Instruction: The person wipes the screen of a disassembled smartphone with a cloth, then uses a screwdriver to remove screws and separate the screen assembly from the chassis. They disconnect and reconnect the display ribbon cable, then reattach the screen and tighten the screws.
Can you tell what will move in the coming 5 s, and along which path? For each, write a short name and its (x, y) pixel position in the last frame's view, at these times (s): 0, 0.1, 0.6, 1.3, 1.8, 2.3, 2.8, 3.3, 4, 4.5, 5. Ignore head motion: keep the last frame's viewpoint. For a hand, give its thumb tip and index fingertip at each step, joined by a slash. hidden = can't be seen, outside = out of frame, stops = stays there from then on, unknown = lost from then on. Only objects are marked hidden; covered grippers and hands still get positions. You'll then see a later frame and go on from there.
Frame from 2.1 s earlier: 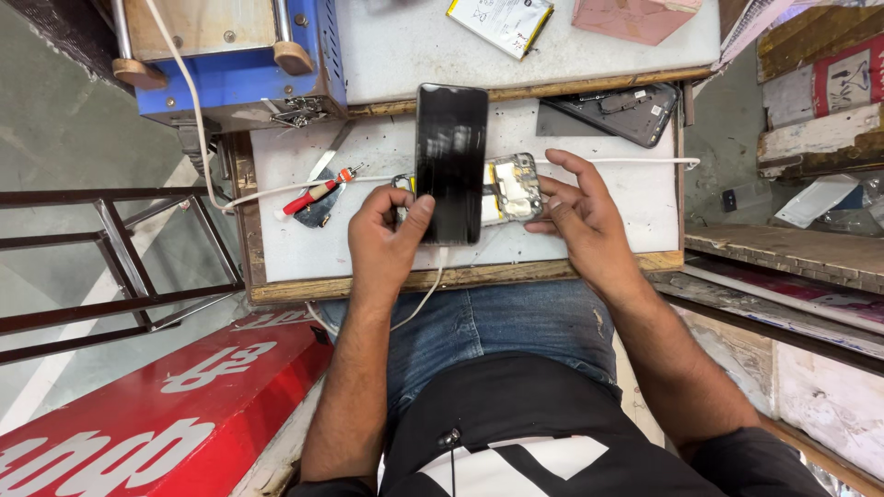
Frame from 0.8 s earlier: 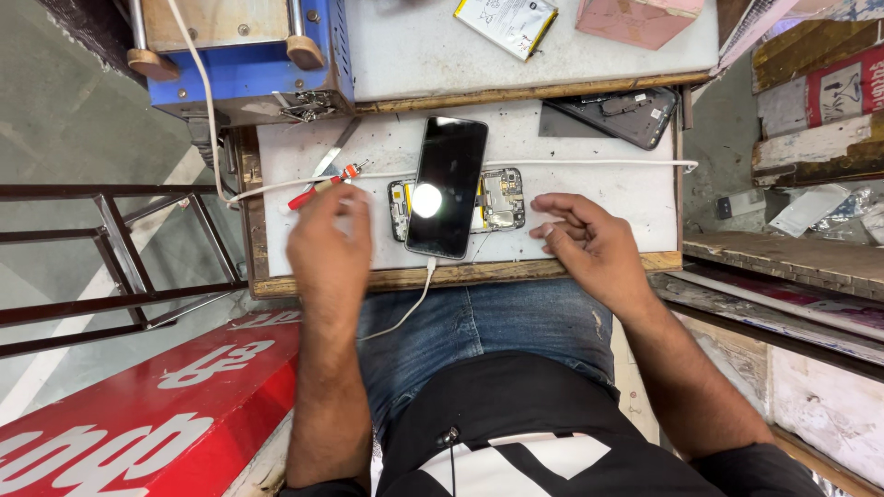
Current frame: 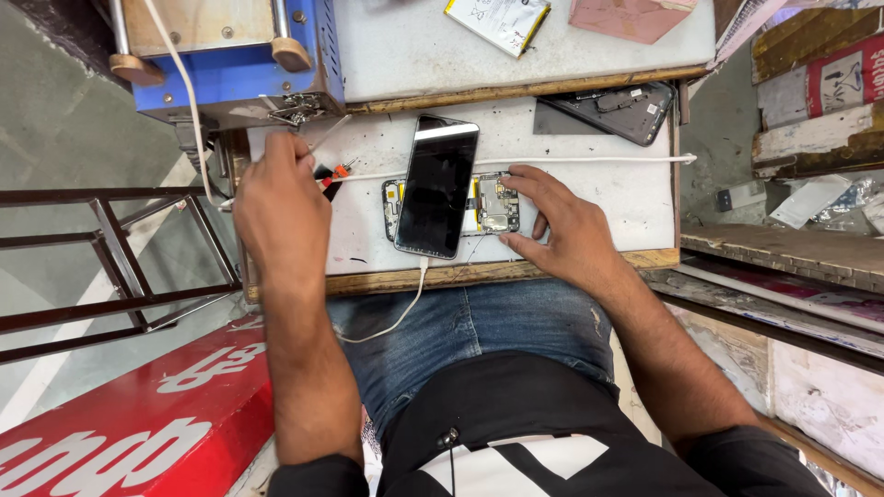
opened phone chassis with battery: (478, 204) (478, 204) (478, 204) (478, 204) (478, 204) (478, 204) (478, 204) (496, 206) (497, 206) (500, 206) (498, 215)
thin metal pry tool: (325, 135) (347, 152) (419, 202) (428, 217) (231, 93) (283, 115) hidden hidden hidden hidden hidden
left hand: (305, 166)/(300, 150) (341, 183)/(336, 167) (431, 207)/(428, 197) (427, 217)/(424, 209) (247, 101)/(230, 109) (300, 109)/(277, 108) (459, 173)/(473, 161) (484, 179)/(488, 173) stops
right hand: (501, 243)/(506, 181) (503, 244)/(508, 180) (518, 243)/(514, 168) (532, 219)/(522, 160) (533, 214)/(523, 163) (530, 217)/(519, 166) (520, 225)/(518, 166) (514, 232)/(516, 169) (505, 242)/(510, 170) (505, 244)/(509, 170) (507, 244)/(521, 158)

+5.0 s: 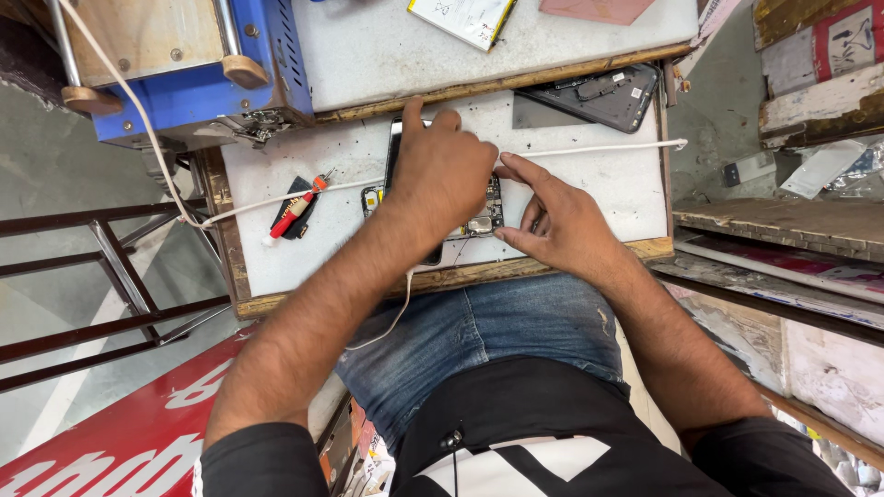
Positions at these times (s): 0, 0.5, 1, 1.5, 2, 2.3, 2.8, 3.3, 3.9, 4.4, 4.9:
opened phone chassis with battery: (483, 214) (480, 205) (483, 206) (494, 208) (482, 213) (482, 213) (490, 214) (466, 206) (463, 226) (485, 227) (487, 227)
left hand: (470, 176)/(473, 173) (459, 169)/(464, 172) (463, 181)/(460, 177) (481, 194)/(472, 185) (464, 186)/(460, 179) (464, 184)/(457, 177) (473, 178)/(470, 173) (318, 154)/(309, 144) (442, 304)/(437, 298) (437, 304)/(433, 297) (368, 261)/(373, 252)
right hand: (500, 240)/(507, 152) (500, 240)/(505, 156) (499, 240)/(503, 158) (500, 241)/(502, 161) (500, 239)/(503, 160) (501, 239)/(504, 160) (500, 239)/(503, 160) (498, 245)/(493, 170) (496, 268)/(513, 214) (517, 283)/(549, 249) (518, 289)/(532, 228)

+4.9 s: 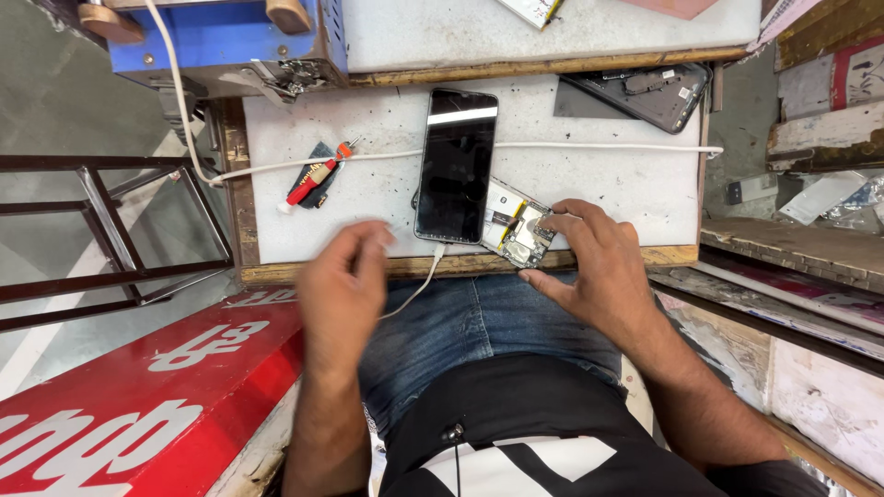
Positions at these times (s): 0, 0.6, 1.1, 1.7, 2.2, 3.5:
black smartphone screen: (457, 166) (457, 166) (458, 171) (478, 182) (473, 150) (482, 116)
opened phone chassis with battery: (501, 217) (502, 216) (504, 213) (509, 222) (496, 224) (464, 222)
left hand: (379, 238)/(384, 229) (267, 105)/(246, 112) (426, 214)/(418, 181) (426, 220)/(432, 201) (419, 195)/(426, 175) (417, 246)/(399, 231)
right hand: (525, 283)/(548, 222) (527, 278)/(548, 208) (540, 238)/(554, 189) (539, 213)/(540, 191) (542, 215)/(541, 199) (476, 267)/(504, 268)

